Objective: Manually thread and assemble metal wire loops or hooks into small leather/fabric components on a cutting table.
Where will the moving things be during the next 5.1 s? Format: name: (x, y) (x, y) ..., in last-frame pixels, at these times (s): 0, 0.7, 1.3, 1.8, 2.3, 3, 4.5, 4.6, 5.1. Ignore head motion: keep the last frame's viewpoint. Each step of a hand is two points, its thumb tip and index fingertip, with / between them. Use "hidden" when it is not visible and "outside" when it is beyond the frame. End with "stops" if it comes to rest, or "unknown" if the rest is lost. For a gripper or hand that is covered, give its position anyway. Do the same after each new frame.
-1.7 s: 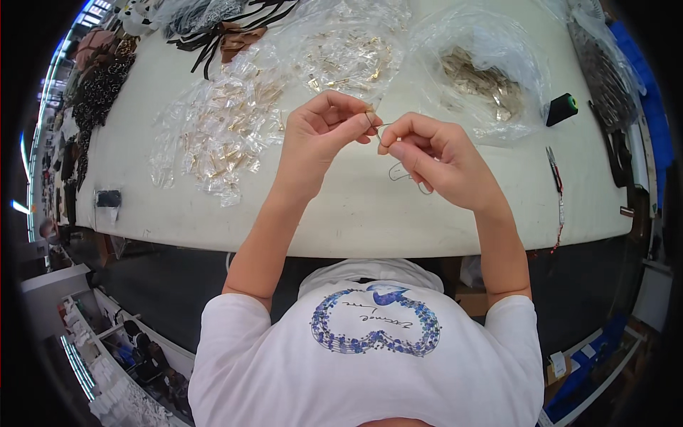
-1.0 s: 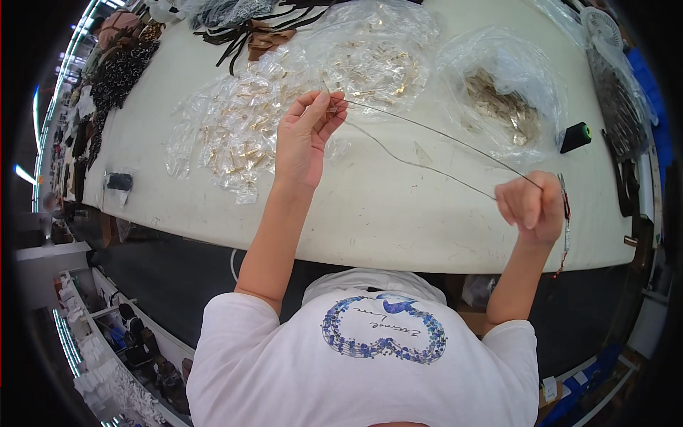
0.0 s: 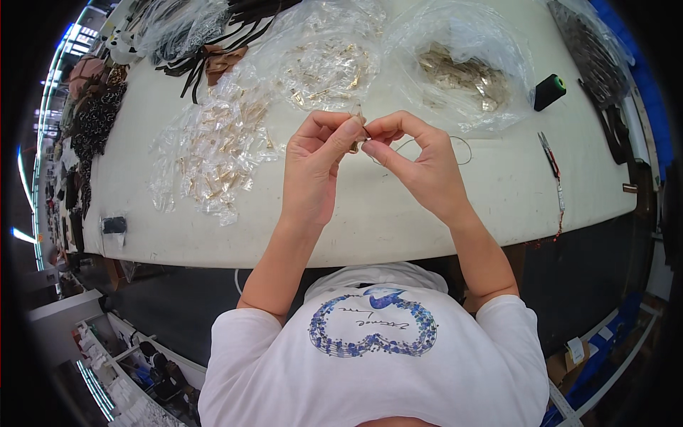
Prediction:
dark thread: (454, 144) (395, 165) (403, 156) (436, 139) (441, 159) (416, 192) (458, 145) stops
small gold metal piece: (359, 130) (382, 133) (388, 142) (341, 167) (353, 191) (416, 168) (361, 168) (365, 165) (373, 167)
left hand: (352, 124)/(351, 121) (374, 131)/(373, 130) (391, 143)/(385, 140) (339, 163)/(336, 164) (351, 184)/(347, 184) (419, 170)/(411, 169) (363, 165)/(359, 166) (367, 163)/(363, 163) (377, 160)/(371, 162)
right hand: (370, 146)/(367, 134) (390, 148)/(390, 146) (401, 137)/(401, 125) (340, 150)/(346, 150) (356, 177)/(361, 173) (427, 159)/(430, 157) (367, 156)/(376, 155) (375, 151)/(382, 151) (385, 155)/(386, 152)

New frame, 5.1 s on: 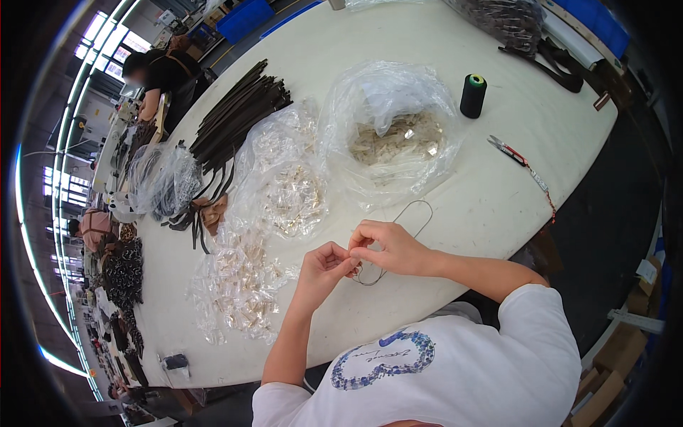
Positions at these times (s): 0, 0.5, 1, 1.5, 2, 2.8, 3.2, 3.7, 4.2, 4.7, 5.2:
dark thread: (416, 208) (373, 260) (413, 240) (452, 250) (438, 244) (387, 240) (448, 235) (453, 230) (456, 227) (465, 219) (435, 227)
small gold metal piece: (355, 264) (369, 274) (371, 293) (350, 303) (350, 279) (362, 270) (370, 266) (370, 267) (376, 262) (379, 259) (372, 245)
left hand: (355, 258)/(352, 261) (368, 273)/(361, 274) (372, 295)/(367, 295) (353, 308)/(348, 307) (354, 277)/(349, 279) (363, 275)/(362, 273) (371, 267)/(370, 271) (370, 269)/(368, 270) (376, 263)/(375, 265) (378, 260)/(377, 263) (366, 245)/(372, 244)
right hand: (356, 254)/(357, 250) (365, 196)/(362, 204) (482, 101)/(492, 116) (563, 101)/(564, 100) (380, 267)/(375, 275) (398, 198)/(391, 208) (389, 204)/(385, 211) (389, 200)/(386, 207) (391, 200)/(387, 207) (399, 191)/(394, 197) (517, 142)/(520, 134)

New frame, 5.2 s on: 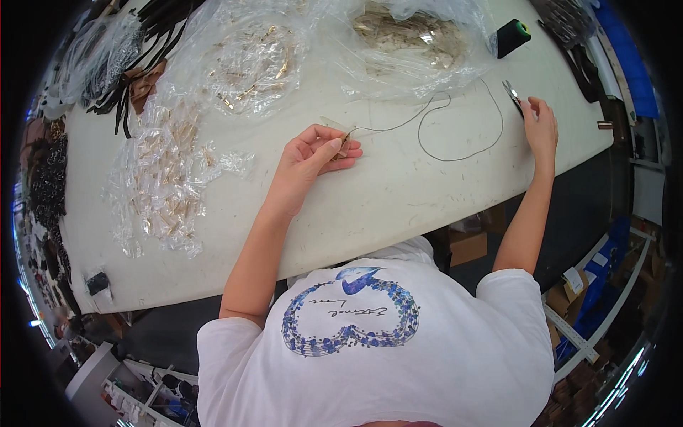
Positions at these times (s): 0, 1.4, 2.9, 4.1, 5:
dark thread: (448, 144) (438, 147) (460, 137) stops
small gold metal piece: (346, 142) (347, 146) (324, 148) (322, 107) (334, 114)
red-handled thread snips: (515, 100) (361, 145) (517, 128) stops
small clear plastic bag: (236, 163) (236, 163) (236, 163) (300, 136) (324, 136)
left hand: (339, 141)/(345, 141) (342, 144)/(348, 138) (314, 154)/(308, 155) (305, 143)/(307, 125) (307, 147)/(306, 145)
right hand: (529, 102)/(532, 97) (367, 150)/(374, 152) (337, 148)/(338, 142) (339, 99)/(333, 102) (350, 115)/(348, 101)

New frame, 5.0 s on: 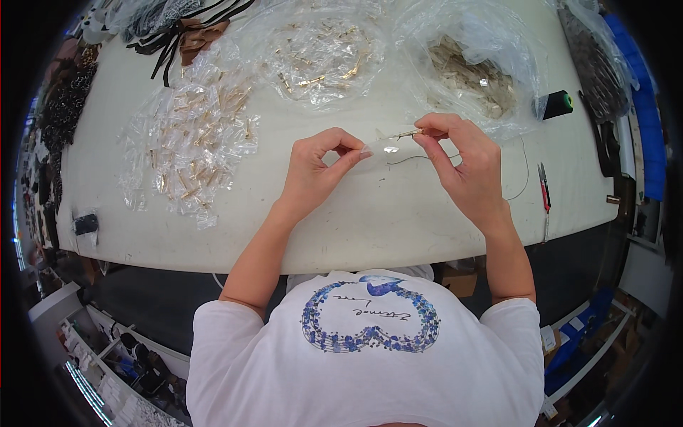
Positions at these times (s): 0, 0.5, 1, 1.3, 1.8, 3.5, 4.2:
small gold metal piece: (407, 133) (408, 135) (406, 139) (386, 151) (358, 142) (385, 175) hidden
small clear plastic bag: (382, 149) (383, 151) (380, 151) (379, 158) (355, 157) (391, 177) (381, 169)
left hand: (362, 154)/(361, 152) (363, 155)/(360, 153) (362, 158)/(360, 156) (367, 160)/(367, 155) (352, 133)/(366, 136) (376, 171)/(377, 171) (356, 178)/(344, 153)
right hand: (419, 140)/(424, 127) (423, 138)/(427, 127) (420, 143)/(424, 132) (398, 155)/(399, 143) (368, 150)/(373, 141) (407, 176)/(406, 178) (382, 178)/(384, 179)

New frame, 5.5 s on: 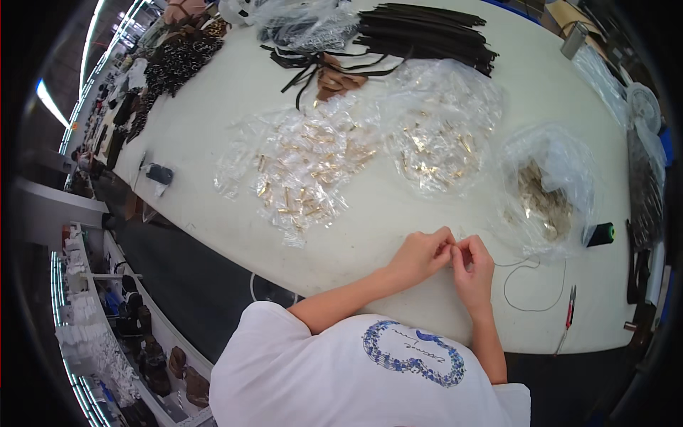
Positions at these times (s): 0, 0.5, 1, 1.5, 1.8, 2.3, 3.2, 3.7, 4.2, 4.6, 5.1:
small gold metal piece: hidden hidden hidden hidden hidden hidden (469, 238) (448, 230) (444, 240) stops
small clear plastic bag: (452, 247) (452, 255) (452, 251) (453, 254) (451, 248) (452, 249) (468, 242) (464, 239) (447, 243) (442, 246) (442, 245)
left hand: (450, 249)/(448, 244) (445, 254)/(445, 253) (450, 250)/(448, 249) (452, 251)/(451, 248) (449, 248)/(449, 247) (449, 246)/(449, 244) (452, 236)/(451, 220) (439, 229)/(439, 232) (435, 237)/(430, 237) (441, 246)/(440, 240) (441, 245)/(441, 244)
right hand: (454, 244)/(458, 247) (456, 254)/(458, 255) (456, 252)/(458, 256) (463, 248)/(462, 250) (458, 250)/(460, 253) (456, 253)/(460, 257) (472, 240)/(462, 238) (474, 244)/(476, 242) (462, 250)/(452, 248) (455, 251)/(450, 243) (455, 253)/(453, 244)

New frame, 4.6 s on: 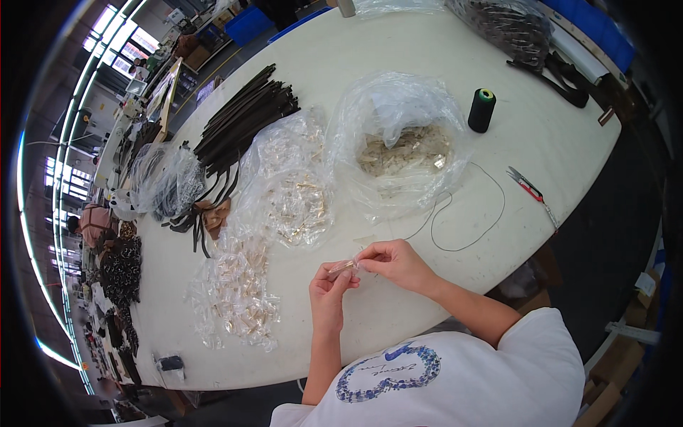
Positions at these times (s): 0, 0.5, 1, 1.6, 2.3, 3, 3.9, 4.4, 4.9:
small gold metal piece: (344, 267) (347, 266) (350, 266) (354, 266) (356, 272) (353, 275) (357, 258) (358, 278) (368, 270)
small clear plastic bag: (351, 269) (351, 269) (354, 270) (356, 269) (359, 273) (352, 277) (359, 261) (357, 277) (368, 268)
left hand: (349, 271)/(346, 267) (352, 268)/(353, 267) (344, 266)/(349, 265) (350, 270)/(351, 267) (353, 274)/(355, 275) (334, 275)/(337, 274) (351, 263)/(356, 254) (348, 277)/(361, 269) (366, 276)/(369, 271)
right hand: (364, 263)/(357, 261) (364, 265)/(357, 260) (364, 265)/(359, 260) (365, 267)/(363, 261) (365, 273)/(363, 264) (366, 276)/(368, 272) (364, 257)/(360, 256) (359, 269)/(354, 268) (371, 259)/(372, 257)

